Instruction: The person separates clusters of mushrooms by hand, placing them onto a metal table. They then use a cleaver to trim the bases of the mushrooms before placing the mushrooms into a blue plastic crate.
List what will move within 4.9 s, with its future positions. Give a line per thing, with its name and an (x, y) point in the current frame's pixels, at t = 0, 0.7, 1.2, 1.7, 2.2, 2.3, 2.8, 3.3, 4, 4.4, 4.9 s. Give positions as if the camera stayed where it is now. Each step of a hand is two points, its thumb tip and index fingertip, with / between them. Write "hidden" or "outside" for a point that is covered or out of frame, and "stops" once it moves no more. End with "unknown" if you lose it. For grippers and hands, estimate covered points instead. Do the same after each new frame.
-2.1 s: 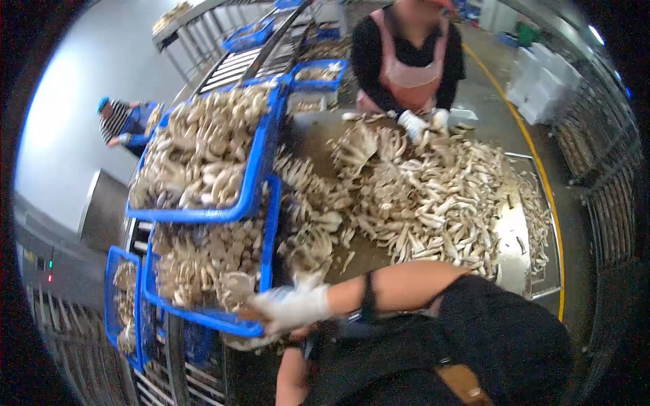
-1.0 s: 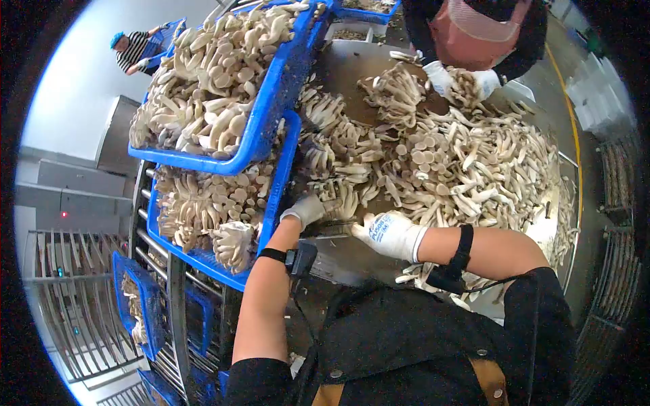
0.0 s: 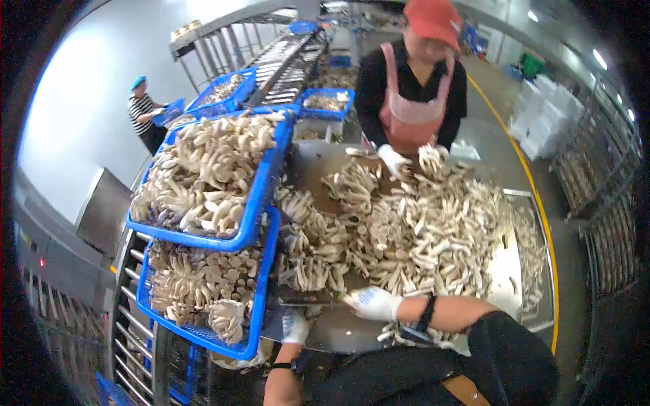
cleaver with wooden handle: (310, 299) (337, 326) (366, 317) (395, 294) (394, 297) (394, 290) (451, 277) (434, 295) (343, 304) (340, 296) (358, 296)
long-stemmed mushroom cluster: (313, 272) (298, 269) stops
cut mushroom base: (303, 313) (207, 359) hidden hidden hidden hidden hidden hidden hidden hidden hidden
small mushroom clump: hidden hidden hidden hidden (320, 287) (316, 282) (370, 304) (338, 283) (324, 306) (313, 318) (284, 359)
left hand: (313, 321)/(300, 311) (223, 367)/(215, 365) (340, 289)/(322, 279) (346, 288)/(324, 271) (325, 293)/(317, 286) (325, 288)/(318, 280) (380, 309)/(381, 304) (344, 283)/(334, 280) (325, 313)/(316, 312) (317, 322)/(311, 316) (284, 355)/(277, 345)
right hand: (355, 308)/(352, 302) (378, 338)/(369, 326) (396, 334)/(400, 322) (414, 319)/(421, 312) (421, 322)/(423, 311) (418, 316)/(424, 302) (465, 315)/(475, 299) (450, 332)/(455, 323) (370, 322)/(371, 312) (369, 313)/(370, 301) (383, 315)/(387, 307)

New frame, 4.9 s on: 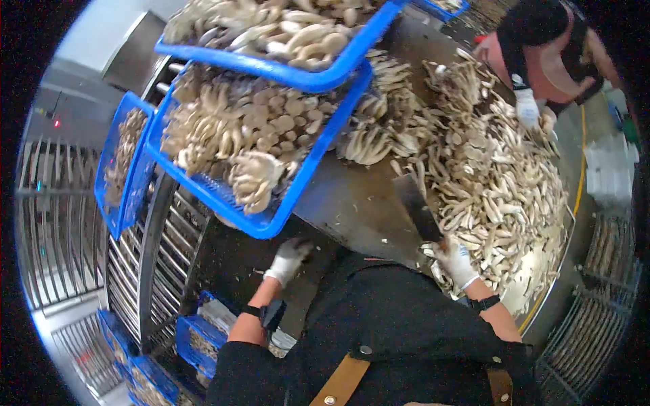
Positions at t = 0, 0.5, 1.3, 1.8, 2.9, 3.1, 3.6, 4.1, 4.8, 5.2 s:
cleaver with wooden handle: (417, 209) (447, 191) (414, 229) (446, 185) (374, 203) (383, 188) (422, 208) (350, 174) (319, 171) (323, 173)
long-stemmed mushroom cluster: (366, 144) (399, 146) (419, 136) stops
fan-shaped mushroom cluster: hidden (379, 106) (393, 124) (399, 190) (401, 189) (395, 165) hidden hidden (401, 159) (401, 159)
left hand: (306, 241)/(301, 225) (404, 155)/(391, 139) (399, 137)/(393, 122) (387, 191)/(396, 192) (385, 224)/(381, 220) (395, 223)/(384, 208) (304, 238)/(304, 227) (293, 254)/(296, 242) (306, 221)/(293, 210) (320, 236)/(308, 222)
right hand: (433, 245)/(441, 237) (457, 222)/(465, 214) (436, 260)/(441, 248) (453, 231)/(460, 222) (416, 232)/(412, 224) (417, 215)/(416, 203) (440, 244)/(450, 227) (367, 209)/(364, 197) (435, 194)/(439, 185) (452, 162)/(452, 162)

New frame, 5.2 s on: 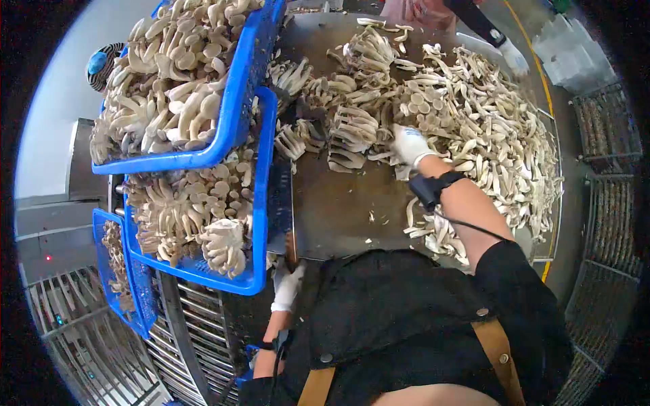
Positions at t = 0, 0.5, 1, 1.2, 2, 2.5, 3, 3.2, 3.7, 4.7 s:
cleaver with wooden handle: (281, 208) (213, 245) (188, 287) (199, 292) (217, 282) (226, 276) stops
fan-shaped mushroom cluster: (346, 157) (346, 157) (346, 157) (346, 157) (346, 157) (346, 157) (346, 157) (346, 157) (346, 157) (355, 144)
small bunch of mushrooms: hidden hidden hidden hidden hidden (432, 175) (407, 163) (417, 169) (426, 182) hidden
few loose mushrooms: hidden hidden (494, 228) (502, 256) (511, 294) hidden hidden hidden hidden hidden
left hand: (305, 266)/(290, 257) (262, 346)/(258, 319) (234, 299)/(245, 295) (249, 297)/(256, 293) (238, 278)/(238, 264) (374, 216)/(366, 208) (392, 175)/(401, 179) (412, 171)/(418, 168) (424, 193)/(426, 174) (371, 140)/(348, 134)
right hand: (395, 137)/(396, 136) (389, 163)/(389, 160) (489, 229)/(492, 216) (501, 258)/(500, 250) (511, 302)/(512, 294) (477, 251)/(473, 243) (417, 177)/(411, 157) (427, 187)/(421, 163) (427, 175)/(429, 165) (395, 134)/(396, 109)

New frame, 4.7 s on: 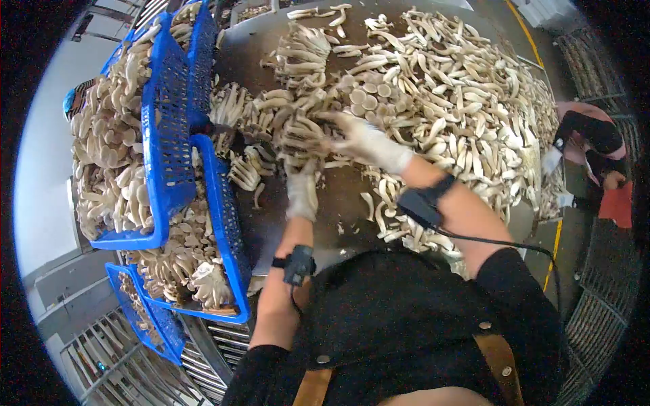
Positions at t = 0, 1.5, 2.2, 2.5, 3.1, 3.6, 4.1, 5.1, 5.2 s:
long-stemmed mushroom cluster: (303, 137) (382, 196) (360, 213) (360, 210) (372, 218) (370, 217) hidden hidden hidden
pale mushroom bunch: hidden hidden hidden hidden hidden (353, 174) (352, 175) (349, 177) (342, 186)
left hand: (314, 158)/(293, 152) (364, 210)/(379, 206) (356, 220)/(357, 205) (362, 235)/(362, 214) (379, 238)/(385, 228) (377, 231)/(383, 222) (367, 234)/(362, 224) (357, 195)/(357, 177) (353, 206)/(357, 189)
right hand: (331, 150)/(330, 118) (390, 208)/(394, 191) (368, 231)/(371, 206) (371, 226)/(370, 204) (379, 232)/(375, 207) (386, 227)/(380, 205) (378, 194)/(376, 185) (372, 183)/(366, 164) (368, 185)/(363, 169)

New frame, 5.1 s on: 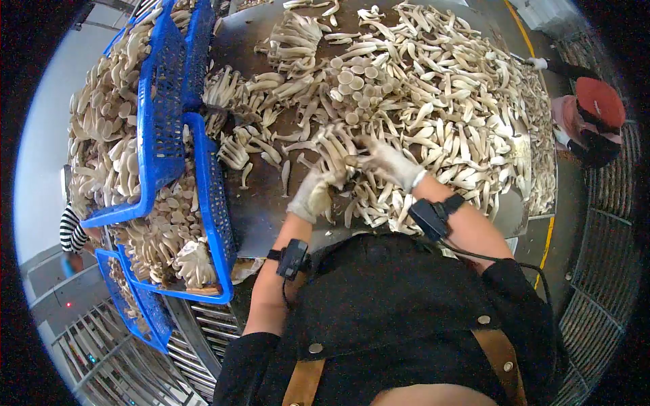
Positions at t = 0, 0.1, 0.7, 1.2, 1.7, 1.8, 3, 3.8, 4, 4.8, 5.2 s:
pale mushroom bunch: (333, 152) (326, 160) (369, 192) (361, 165) (361, 141) (358, 144) hidden hidden hidden hidden hidden
curved-stem mushroom bunch: hidden hidden hidden hidden hidden hidden (285, 150) (359, 177) (361, 185) (375, 163) (357, 170)
left hand: (341, 170)/(342, 154) (337, 180)/(342, 166) (368, 207)/(370, 204) (341, 167)/(336, 164) (351, 149)/(349, 152) (356, 152)/(353, 154) (277, 161)/(285, 141) (365, 198)/(366, 175) (351, 190)/(350, 168) (367, 182)/(371, 183) (361, 192)/(366, 180)
right hand: (356, 160)/(351, 142) (353, 161)/(348, 146) (375, 185)/(367, 172) (369, 148)/(381, 133) (363, 153)/(368, 128) (364, 158)/(366, 132) (389, 154)/(387, 134) (371, 195)/(373, 166) (401, 192)/(383, 177) (407, 166)/(395, 154) (410, 183)/(398, 181)

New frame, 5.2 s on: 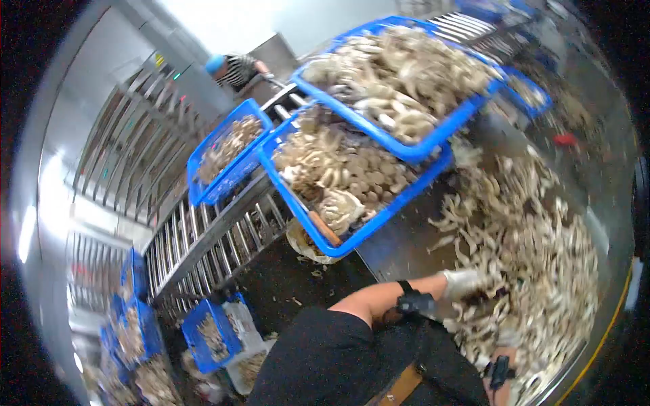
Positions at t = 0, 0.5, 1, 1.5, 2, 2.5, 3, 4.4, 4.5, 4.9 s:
large round-capped mushroom cluster: (528, 243) (528, 243) (527, 246) (497, 253) (487, 291) (507, 291) (496, 289) (483, 294) (485, 303) hidden
left hand: (475, 298)/(483, 295) (518, 318)/(518, 308) (536, 226)/(532, 219) (493, 269)/(498, 248) (466, 318)/(482, 284) (500, 304)/(510, 293) (489, 306)/(499, 284) (484, 301)/(491, 299) (485, 310)/(494, 308) (479, 303)/(483, 296)
right hand: (507, 317)/(501, 311) (484, 340)/(480, 333) (534, 287)/(547, 276) (506, 297)/(536, 268) (500, 303)/(500, 292) (507, 305)/(514, 294) (491, 301)/(504, 288) (500, 305)/(512, 295) (490, 303)/(497, 291) (489, 384)/(495, 376)

